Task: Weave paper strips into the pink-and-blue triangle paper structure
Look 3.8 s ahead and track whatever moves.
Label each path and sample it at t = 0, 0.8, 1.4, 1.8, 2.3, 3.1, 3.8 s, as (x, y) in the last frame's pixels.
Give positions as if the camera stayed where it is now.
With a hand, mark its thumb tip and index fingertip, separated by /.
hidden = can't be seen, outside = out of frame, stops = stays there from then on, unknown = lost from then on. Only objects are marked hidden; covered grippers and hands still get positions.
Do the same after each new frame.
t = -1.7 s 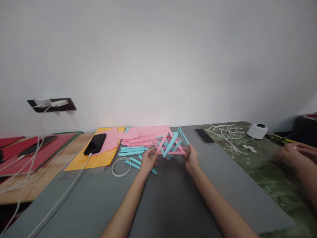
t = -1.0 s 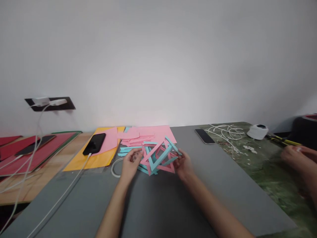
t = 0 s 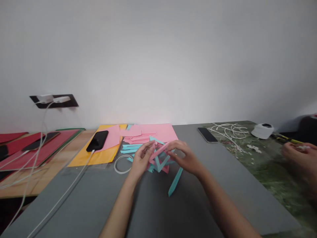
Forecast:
pink-and-blue triangle paper structure: (160, 157) (162, 148) (159, 159) (161, 159) (163, 160) stops
folded blue paper strip: (175, 181) (163, 156) (155, 139) (158, 143) (162, 146) (167, 145) hidden
left hand: (154, 148)/(154, 141) (153, 141)/(150, 136) (152, 145)/(153, 141) (154, 146)/(154, 142) (155, 146)/(154, 142) (156, 147)/(156, 142) (157, 147)/(157, 143)
right hand: (170, 154)/(168, 154) (178, 174)/(175, 175) (159, 141)/(155, 137) (159, 145)/(157, 142) (159, 147)/(159, 145) (161, 146)/(158, 146) (162, 146)/(159, 146)

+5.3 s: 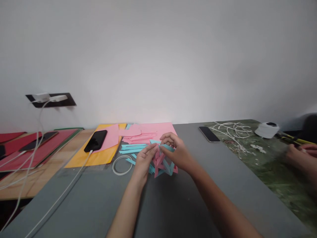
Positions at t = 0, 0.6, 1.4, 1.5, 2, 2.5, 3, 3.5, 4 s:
right hand: (162, 147)/(161, 141) (162, 146)/(164, 139) (162, 147)/(161, 149) (162, 147)/(162, 150) (163, 147)/(163, 150) (163, 146)/(163, 150) (161, 146)/(160, 149) stops

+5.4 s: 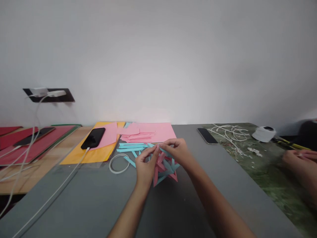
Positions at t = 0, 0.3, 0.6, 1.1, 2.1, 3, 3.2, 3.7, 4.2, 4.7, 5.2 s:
pink-and-blue triangle paper structure: (164, 167) (164, 167) (160, 163) (160, 164) (158, 163) (161, 164) (161, 167) (158, 159) (158, 160) (158, 158) (159, 162)
folded blue paper strip: (158, 145) (159, 145) (157, 144) (157, 146) (167, 163) (166, 159) (166, 165) hidden hidden hidden hidden
left hand: (160, 150)/(159, 147) (158, 150)/(156, 146) (155, 148)/(156, 148) (154, 147)/(154, 149) (157, 150)/(155, 147) (154, 149)/(154, 146) (156, 151)/(156, 145) (154, 148)/(153, 143) (155, 151)/(154, 143) (152, 150)/(154, 143) (151, 150)/(154, 143)
right hand: (161, 145)/(161, 149) (160, 145)/(158, 148) (158, 146)/(156, 148) (158, 147)/(157, 147) (159, 147)/(159, 154) (162, 147)/(160, 145) (161, 147)/(157, 147) (163, 143)/(160, 142) (157, 147)/(155, 144) (158, 147)/(153, 141) (155, 149)/(155, 145)

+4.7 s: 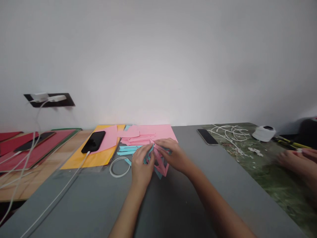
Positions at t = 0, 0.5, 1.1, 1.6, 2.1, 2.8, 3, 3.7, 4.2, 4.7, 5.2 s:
pink-and-blue triangle paper structure: (158, 161) (160, 165) (161, 166) (160, 168) (159, 166) (160, 167) (159, 164) stops
left hand: (152, 152)/(154, 146) (152, 152)/(154, 146) (156, 151)/(157, 151) (156, 150)/(157, 151) (156, 151)/(154, 151) (155, 152)/(154, 152) (152, 150)/(154, 148) (158, 152)/(156, 150) (157, 152)/(154, 147) stops
right hand: (158, 149)/(153, 144) (155, 152)/(155, 147) (159, 146)/(158, 146) (158, 148)/(156, 150) (157, 148)/(156, 149) (158, 149)/(157, 151) (161, 149)/(160, 150) (158, 151)/(156, 148) (157, 151)/(154, 147) (157, 150)/(154, 146) (159, 151)/(154, 149)

